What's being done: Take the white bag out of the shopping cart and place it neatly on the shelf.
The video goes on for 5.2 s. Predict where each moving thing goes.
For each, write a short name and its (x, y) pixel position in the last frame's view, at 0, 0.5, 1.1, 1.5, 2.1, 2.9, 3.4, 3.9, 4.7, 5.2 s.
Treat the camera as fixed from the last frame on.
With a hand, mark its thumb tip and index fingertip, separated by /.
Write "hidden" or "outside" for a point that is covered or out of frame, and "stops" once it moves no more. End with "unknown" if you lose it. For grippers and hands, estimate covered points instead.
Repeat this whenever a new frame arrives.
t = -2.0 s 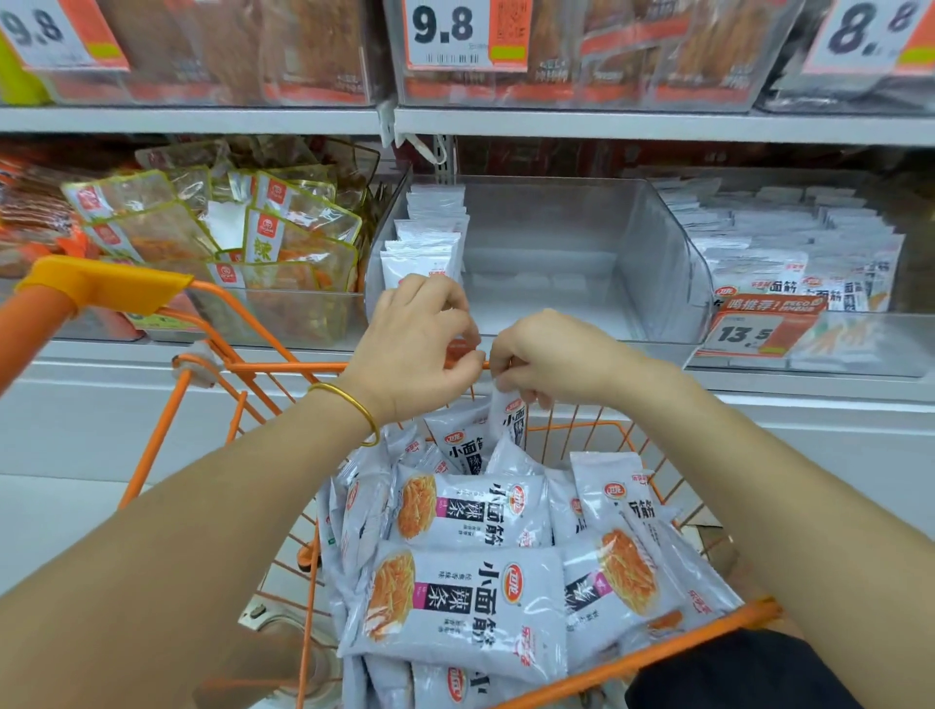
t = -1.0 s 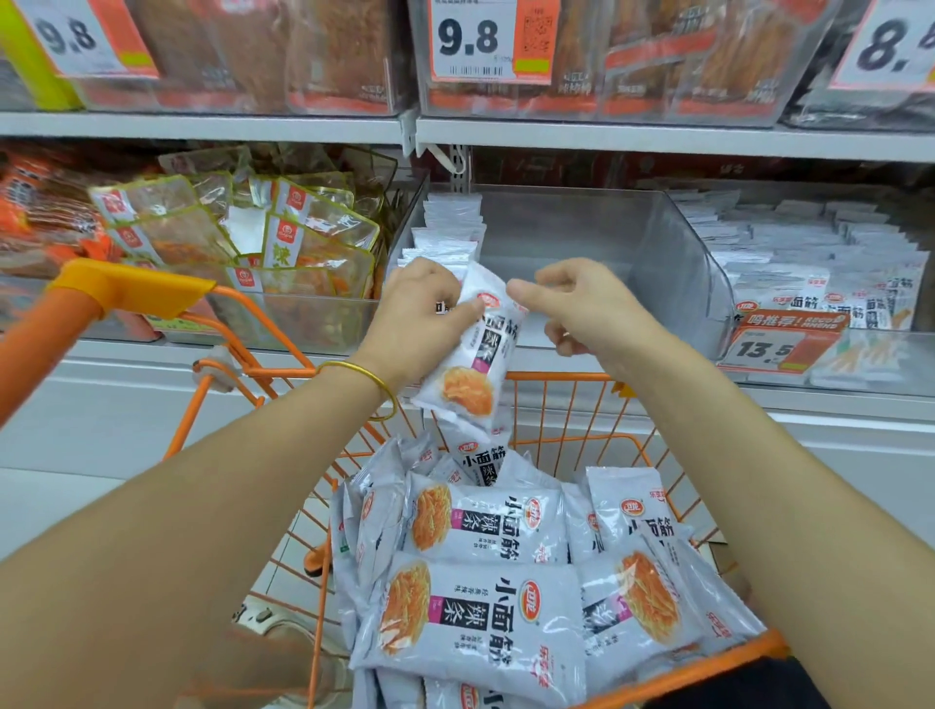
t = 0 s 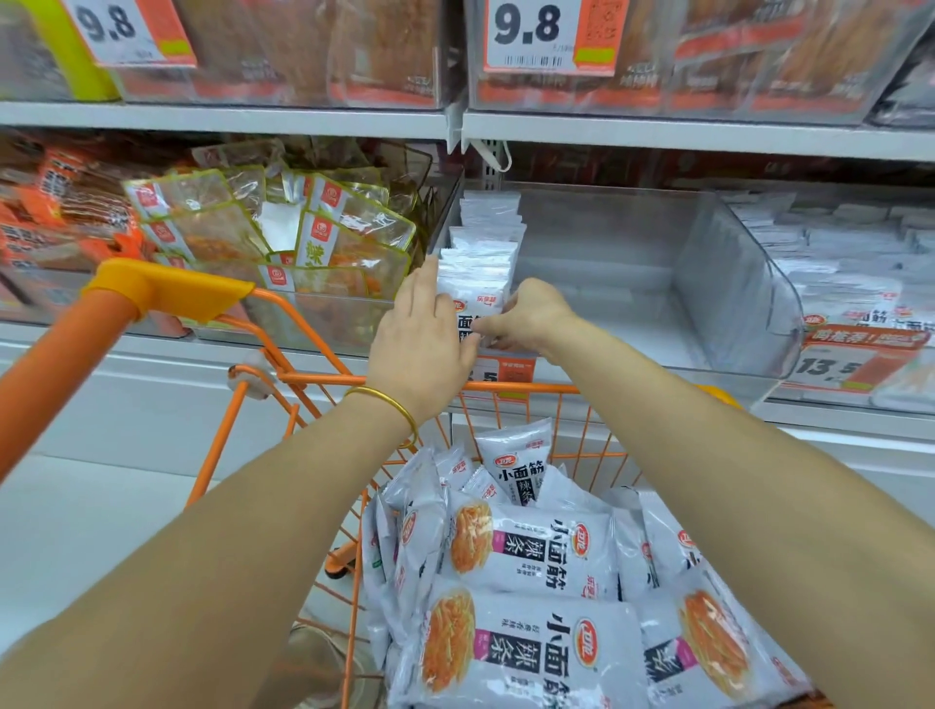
white snack bag: (567, 493) (567, 493) (579, 401) (566, 333) (573, 235) (482, 316) (459, 325) (463, 321) (472, 317) (472, 317)
white snack bag: (517, 460) (517, 460) (517, 460) (517, 460) (517, 460) (517, 460) (517, 460) (517, 460) (521, 468) (588, 387)
left hand: (477, 326)/(443, 297) (491, 355)/(484, 339) (515, 330)/(530, 327) (548, 316)/(565, 330) (453, 255)/(465, 236) (427, 266)/(447, 260) (446, 254)/(452, 273) (455, 262)/(457, 267) (496, 355)/(504, 348) (596, 321)/(586, 311)
right hand: (470, 324)/(491, 330) (556, 368)/(563, 364) (588, 345)/(598, 354) (587, 289)/(572, 288) (554, 279)/(571, 253) (472, 336)/(490, 328) (459, 319)/(491, 334) (461, 325)/(494, 342) (569, 434)/(551, 425) (625, 308)/(633, 319)

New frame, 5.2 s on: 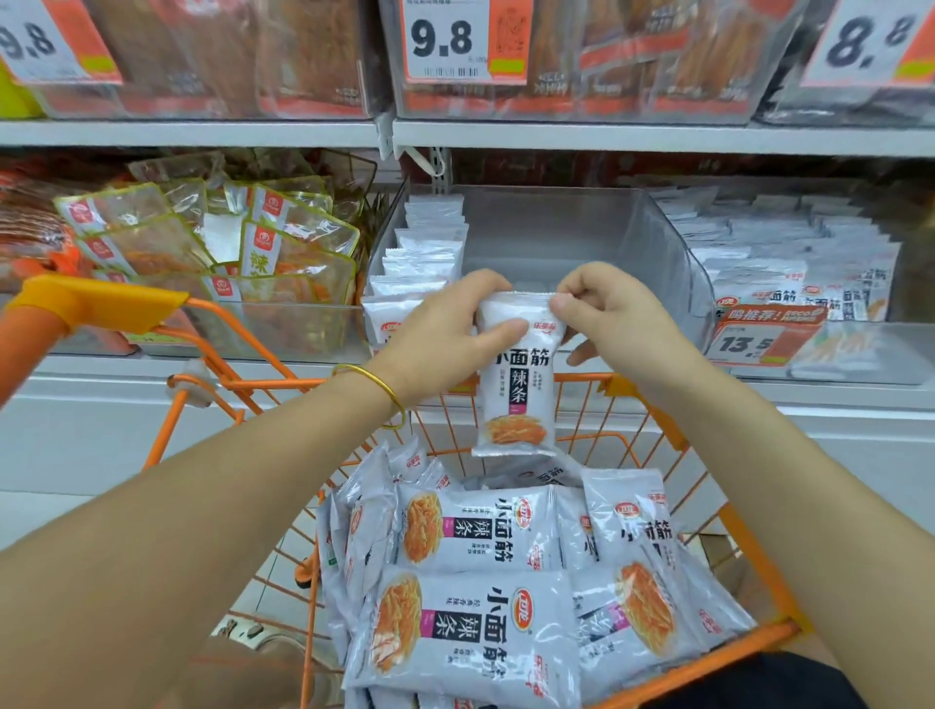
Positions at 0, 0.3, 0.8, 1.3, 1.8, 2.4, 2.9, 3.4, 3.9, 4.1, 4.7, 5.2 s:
white snack bag: (517, 373) (536, 304) (516, 252) (489, 231) (484, 236) (484, 236) (484, 236) (484, 236) (484, 236) (484, 236) (484, 236) hidden
white snack bag: (631, 512) (631, 512) (631, 512) hidden hidden (627, 514) (584, 350) (523, 252) (495, 243) (487, 241) (498, 258) (482, 233)
left hand: (524, 312)/(515, 303) (522, 244)/(512, 233) (483, 249)/(473, 227) (487, 253)/(469, 227) (479, 237)/(464, 222) (560, 347)/(556, 347) (588, 321)/(579, 312) (489, 247)/(474, 240) (478, 266)/(463, 237) (480, 267)/(468, 242) (493, 270)/(468, 265) (493, 273)/(486, 254)
right hand: (551, 298)/(555, 308) (522, 308)/(523, 307) (507, 274)/(516, 260) (495, 249)/(504, 241) (503, 248)/(524, 233) (613, 485)/(631, 474) (605, 265)/(601, 290) (516, 281)/(517, 269) (487, 270)/(493, 263) (477, 275)/(487, 263) (499, 260)/(508, 254) (489, 227)/(496, 247)

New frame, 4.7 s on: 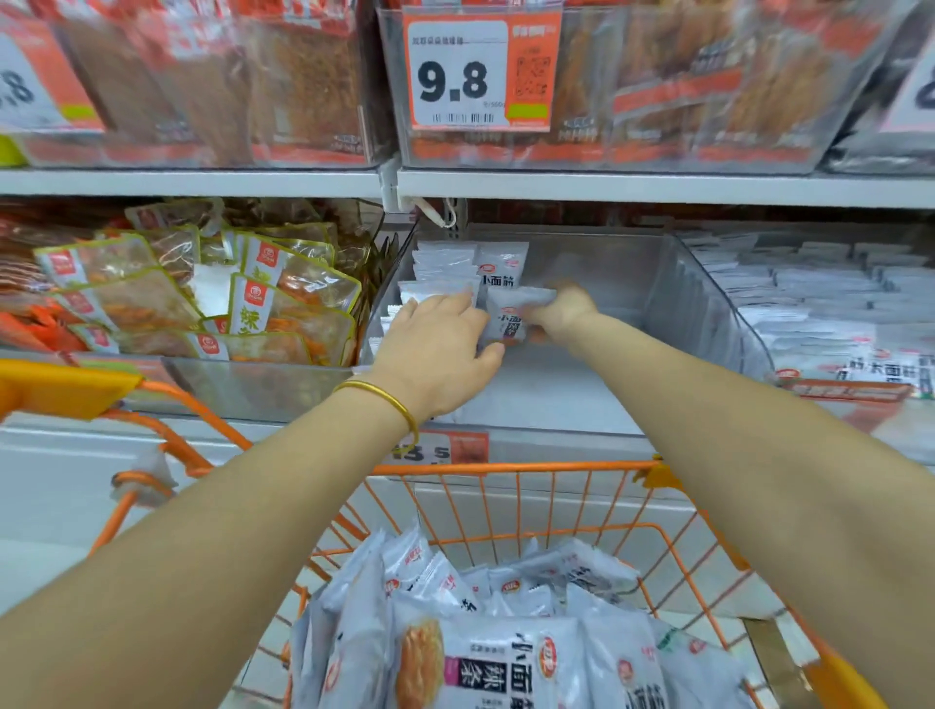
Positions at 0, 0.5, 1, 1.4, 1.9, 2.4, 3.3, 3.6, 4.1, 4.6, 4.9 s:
white snack bag: (514, 314) (496, 287) (503, 291) (503, 291) (503, 291) (503, 291) hidden hidden hidden hidden hidden
white snack bag: (619, 658) (619, 658) (619, 658) (619, 658) (651, 600) (588, 376) (496, 296) (499, 303) stops
white snack bag: (486, 668) (486, 668) (486, 668) (486, 668) (486, 668) (486, 668) hidden hidden (495, 673) (584, 515) (561, 380)
left hand: (508, 338)/(480, 326) (508, 337)/(500, 312) (517, 340)/(503, 320) (540, 436)/(529, 418) (636, 438)/(610, 439) (534, 305)/(513, 293) (483, 336)/(480, 304) (490, 334)/(484, 309) (538, 403)/(548, 386) (598, 457)/(568, 481) (554, 333)/(522, 366)
right hand: (515, 313)/(524, 306) (504, 276)/(512, 298) (507, 293)/(527, 304) (609, 574)/(612, 569) (643, 492)/(651, 501) (576, 374)/(567, 379) (495, 321)/(517, 304) (503, 323)/(521, 315) (558, 599)/(573, 605) (609, 443)/(612, 445) (568, 367)/(555, 385)

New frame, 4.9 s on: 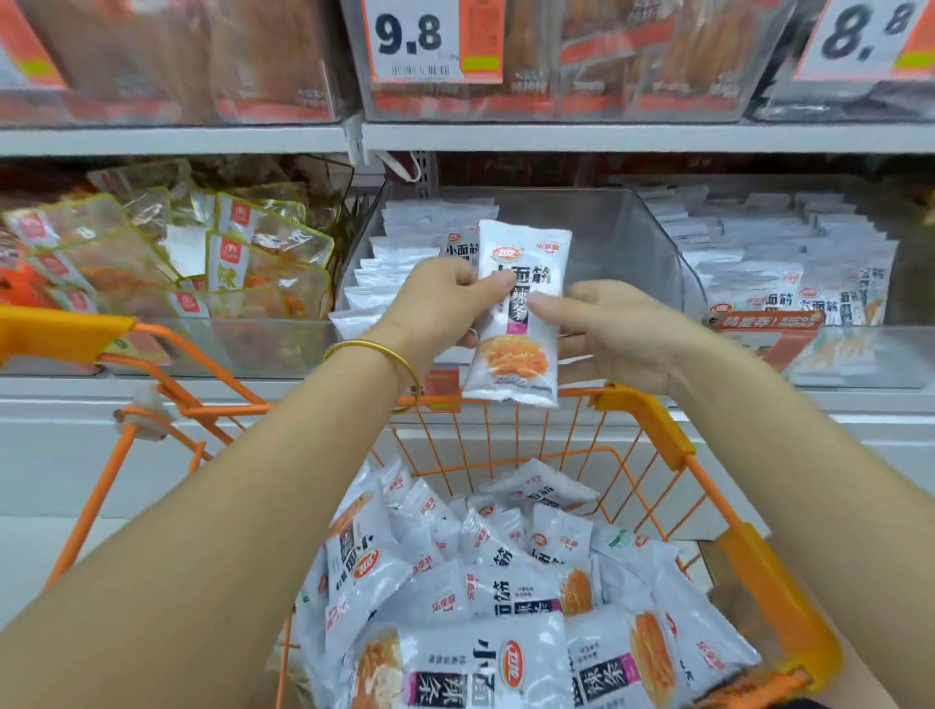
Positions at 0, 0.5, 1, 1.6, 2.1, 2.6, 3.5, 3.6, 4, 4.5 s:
white snack bag: (517, 313) (484, 257) (467, 245) (461, 267) (461, 267) (461, 267) (461, 267) hidden hidden hidden
white snack bag: (538, 485) (538, 485) (538, 485) (538, 485) (538, 485) (533, 459) (479, 278) (471, 285) (463, 278) (459, 278)
left hand: (511, 273)/(483, 302) (483, 278)/(472, 263) (473, 288)/(452, 268) (463, 277)/(450, 256) (480, 395)/(492, 369) (512, 382)/(503, 356) (449, 350)/(435, 302) (452, 349)/(437, 303) stops
right hand: (523, 301)/(513, 319) (471, 285)/(476, 266) (472, 279)/(479, 276) (494, 278)/(509, 259) (559, 448)/(555, 449) (548, 419)/(560, 430) (480, 294)/(482, 282) (469, 302)/(475, 289) (461, 295)/(474, 285) (479, 281)/(501, 263)

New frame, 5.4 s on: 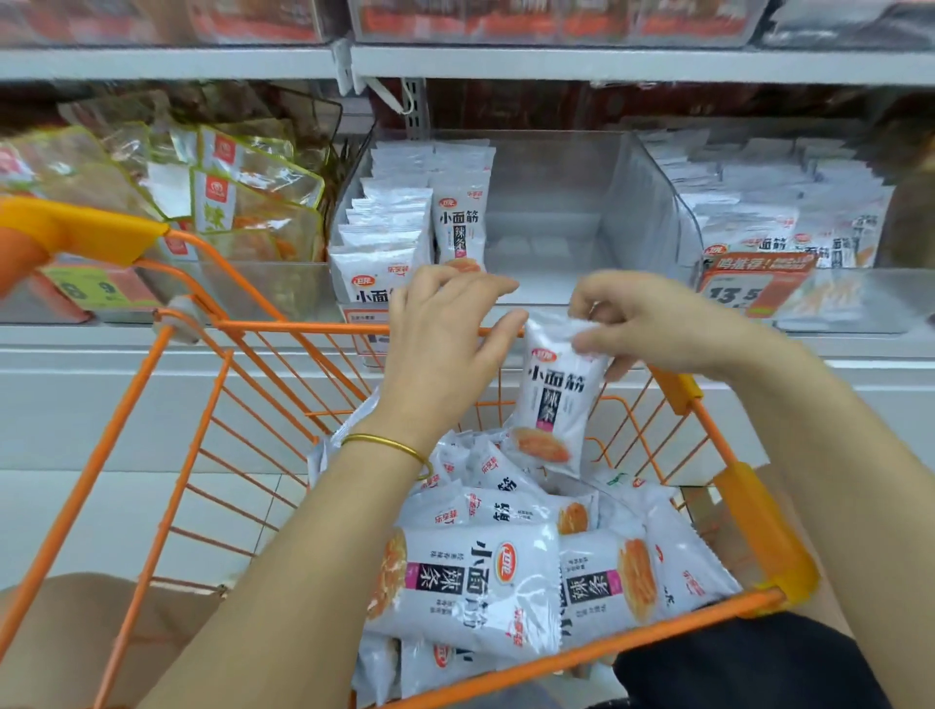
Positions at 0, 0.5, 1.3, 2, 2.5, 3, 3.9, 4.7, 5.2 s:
white snack bag: (557, 392) (506, 293) (459, 237) (452, 217) (452, 217) (452, 217) hidden hidden hidden
white snack bag: (498, 469) (498, 469) (498, 469) (498, 469) (527, 405) (516, 304) (458, 244) (455, 236) (455, 236)
white snack bag: (511, 510) (511, 510) (511, 510) (511, 510) (511, 510) (511, 510) (511, 510) (515, 506) (548, 371)
left hand: (523, 306)/(513, 279) (487, 240)/(478, 245) (448, 287)/(441, 250) (469, 286)/(464, 266) (494, 295)/(488, 279) (480, 248)/(450, 209) (441, 289)/(441, 262) (480, 319)/(481, 305) (508, 303)/(498, 269)
right hand: (569, 341)/(577, 331) (506, 290)/(501, 293) (459, 247)/(477, 235) (510, 350)/(513, 350) (533, 385)/(521, 372) (520, 304)/(508, 301) (457, 270)/(473, 260) (507, 515)/(512, 499) (539, 356)/(519, 350)

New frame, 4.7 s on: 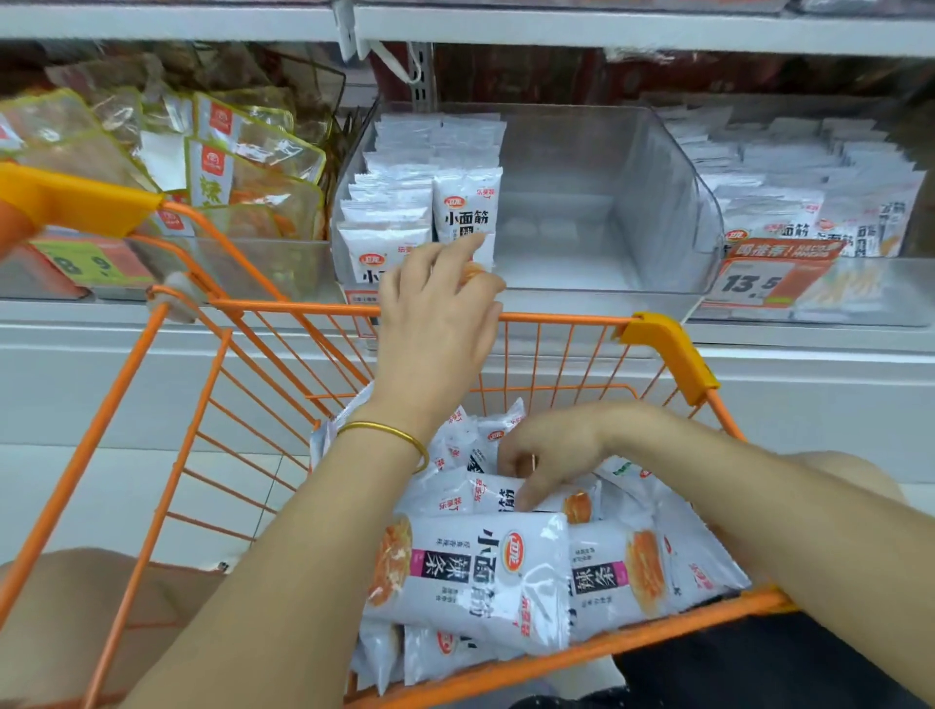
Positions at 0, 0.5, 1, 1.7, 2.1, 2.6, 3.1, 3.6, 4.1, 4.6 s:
white snack bag: (519, 497) (558, 361) (515, 175) (468, 236) (463, 225) (463, 225) (463, 225) (463, 225) (463, 225) hidden
white snack bag: (630, 479) (630, 479) (630, 479) (630, 479) (630, 479) (635, 515) (611, 373) (527, 293) (489, 231) (464, 247)
left hand: (487, 304)/(489, 290) (518, 288)/(508, 252) (445, 282)/(443, 231) (441, 277)/(442, 240) (449, 271)/(445, 239) (506, 310)/(517, 285) (583, 398)/(589, 366) (543, 299)/(527, 288) (451, 288)/(433, 231) (452, 287)/(438, 247)
right hand: (511, 506)/(516, 489) (548, 344)/(527, 338) (499, 202)/(499, 180) (467, 259)/(486, 243) (532, 264)/(535, 244) (586, 525)/(592, 482) (581, 349)/(584, 370) (528, 266)/(538, 290) (484, 243)/(490, 238) (459, 253)/(483, 251)

